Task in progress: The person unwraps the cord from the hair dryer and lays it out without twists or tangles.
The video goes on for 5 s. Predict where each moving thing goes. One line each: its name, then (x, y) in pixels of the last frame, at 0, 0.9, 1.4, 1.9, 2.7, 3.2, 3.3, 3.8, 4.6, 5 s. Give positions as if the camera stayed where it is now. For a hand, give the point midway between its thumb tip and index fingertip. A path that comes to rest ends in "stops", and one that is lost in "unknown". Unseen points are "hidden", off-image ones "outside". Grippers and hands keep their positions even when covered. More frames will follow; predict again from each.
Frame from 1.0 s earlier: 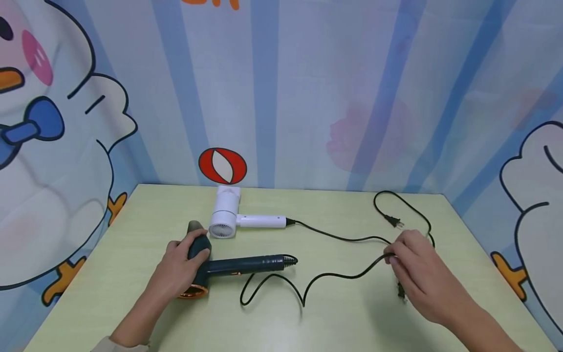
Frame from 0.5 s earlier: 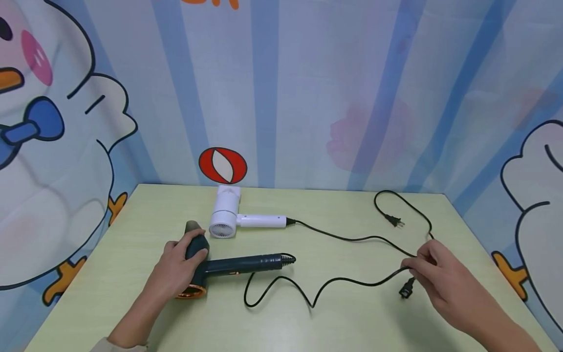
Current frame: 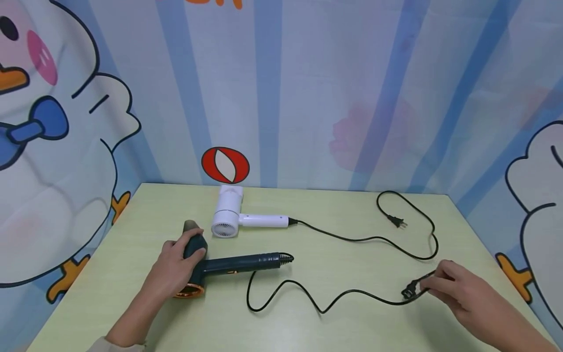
dark green hair dryer: (208, 265) (202, 266) (196, 267) (194, 268) (188, 269) (186, 268) (186, 268) (182, 267) (177, 263) (166, 266)
black power cord of the dark green hair dryer: (352, 291) (361, 340) (374, 340) (386, 340) (387, 343) (380, 346) (380, 345) (374, 346) (378, 349) (396, 332)
left hand: (209, 234) (204, 234) (200, 236) (199, 236) (195, 237) (194, 237) (194, 237) (191, 235) (186, 236) (178, 237)
right hand: (412, 283) (446, 327) unknown

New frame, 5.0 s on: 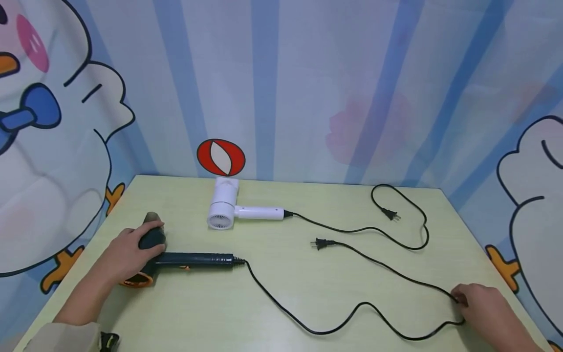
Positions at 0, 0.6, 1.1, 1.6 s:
dark green hair dryer: (161, 258) (147, 264) (152, 258) (165, 243)
black power cord of the dark green hair dryer: (387, 322) (394, 303) (389, 301) (377, 307)
left hand: (174, 230) (163, 233) (169, 226) (177, 214)
right hand: (440, 294) (453, 277) (435, 267) (422, 266)

